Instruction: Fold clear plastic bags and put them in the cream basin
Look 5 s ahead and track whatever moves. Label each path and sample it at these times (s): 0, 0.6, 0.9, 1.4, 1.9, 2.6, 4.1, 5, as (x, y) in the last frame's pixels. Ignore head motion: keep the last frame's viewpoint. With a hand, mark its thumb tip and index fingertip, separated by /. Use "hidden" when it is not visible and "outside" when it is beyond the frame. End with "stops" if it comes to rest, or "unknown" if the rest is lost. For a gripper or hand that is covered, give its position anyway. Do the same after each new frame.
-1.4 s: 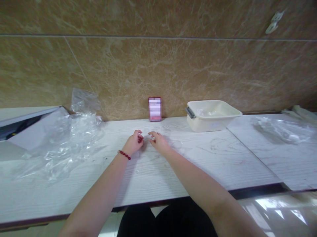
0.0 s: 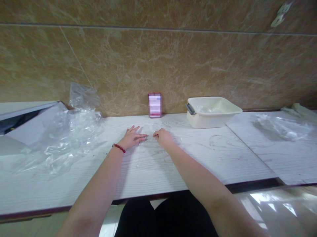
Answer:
clear plastic bag: (156, 146) (156, 146) (156, 146) (156, 146) (157, 146) (159, 145) (165, 147) (165, 148)
right hand: (157, 136)/(153, 137) (157, 135)/(153, 133) (148, 139)/(148, 137) (154, 139)/(153, 136) (158, 138)/(157, 134) unknown

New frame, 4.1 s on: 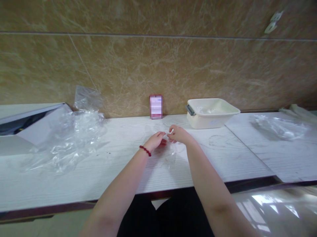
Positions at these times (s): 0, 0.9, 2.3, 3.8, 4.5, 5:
left hand: (165, 132)/(167, 134) (167, 135)/(167, 134) (168, 135)/(165, 133) (166, 141)/(167, 139) stops
right hand: (168, 136)/(169, 133) (167, 135)/(166, 137) (166, 129)/(163, 134) (171, 153)/(170, 150) (171, 150)/(169, 141) (171, 151)/(169, 141)

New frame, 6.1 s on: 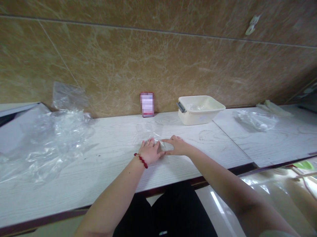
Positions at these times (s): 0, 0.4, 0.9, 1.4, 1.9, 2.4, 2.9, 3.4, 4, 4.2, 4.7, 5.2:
clear plastic bag: (156, 142) (154, 144) (154, 147) (153, 149) (152, 155) (151, 161) (150, 151) (149, 146) (150, 145) (150, 144) (151, 143) (152, 140)
left hand: (165, 151)/(159, 142) (166, 154)/(159, 142) (157, 144)/(156, 141) (139, 169)/(141, 163) (138, 167)/(141, 167) (138, 194)/(140, 178) (139, 153)/(139, 153) (139, 144)/(136, 143) (141, 141)/(140, 137) (142, 142)/(140, 136) (142, 140)/(140, 133) (144, 139)/(142, 130)
right hand: (165, 154)/(162, 140) (169, 151)/(165, 146) (170, 160)/(166, 153) (175, 163)/(171, 158) (168, 174)/(163, 152) (169, 171)/(158, 167) (162, 148)/(160, 150) (159, 140)/(159, 138) (163, 138)/(162, 138) (164, 138)/(163, 138) (164, 137)/(163, 137) (164, 136)/(163, 135)

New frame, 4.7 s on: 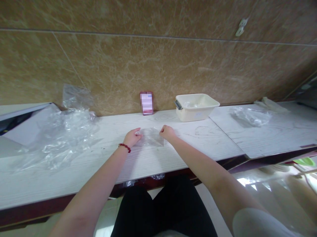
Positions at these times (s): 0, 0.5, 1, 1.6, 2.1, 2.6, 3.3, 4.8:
left hand: (142, 135)/(140, 129) (144, 134)/(141, 126) (156, 142)/(156, 134) (156, 141)/(155, 133) (157, 142)/(157, 134) (157, 142)/(158, 134) (157, 143)/(158, 138) (155, 140)/(147, 128)
right hand: (162, 133)/(162, 133) (162, 132)/(161, 131) (161, 131)/(162, 127) (156, 125)/(155, 125) (160, 125)/(159, 122) (160, 120)/(160, 122) (153, 132)/(151, 128) (164, 147)/(162, 139)

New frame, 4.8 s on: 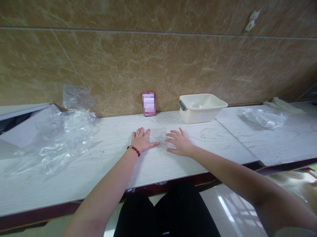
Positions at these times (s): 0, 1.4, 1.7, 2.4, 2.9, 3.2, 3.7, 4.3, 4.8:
clear plastic bag: (156, 140) (151, 135) (152, 135) (154, 135) (155, 132) (152, 130) stops
left hand: (157, 143)/(149, 129) (146, 128)/(149, 126) (146, 131)/(149, 126) (146, 134)/(148, 126) (148, 132)/(149, 129) (146, 130)/(145, 124) (146, 130)/(143, 122) (140, 125)/(145, 126) (144, 127)/(144, 127)
right hand: (168, 151)/(165, 141) (157, 132)/(154, 133) (157, 131)/(156, 131) (160, 129)/(159, 129) (160, 125)/(161, 122) (158, 127)/(160, 127) (156, 133)/(157, 131) (158, 132)/(159, 131) (158, 130)/(159, 129)

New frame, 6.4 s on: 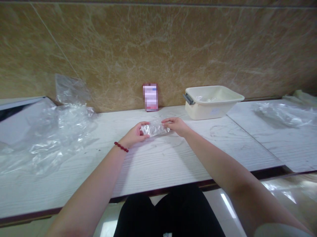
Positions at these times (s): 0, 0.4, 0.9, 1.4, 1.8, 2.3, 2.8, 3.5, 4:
clear plastic bag: (155, 128) (151, 121) (154, 125) (154, 126) (155, 127) (155, 129) (155, 128) (154, 127) (153, 125)
left hand: (150, 137)/(150, 124) (148, 131)/(144, 119) (149, 134)/(147, 121) (149, 136)/(147, 121) (150, 136)/(151, 123) (149, 132)/(150, 127) (149, 133)/(149, 125) (150, 136)/(149, 123) (137, 120)/(142, 117)
right hand: (162, 124)/(162, 123) (163, 125)/(166, 114) (164, 125)/(164, 117) (165, 123)/(167, 123) (165, 122)/(169, 122) (165, 124)/(161, 122) (162, 127)/(160, 122) (163, 128)/(160, 120) (165, 127)/(161, 117)

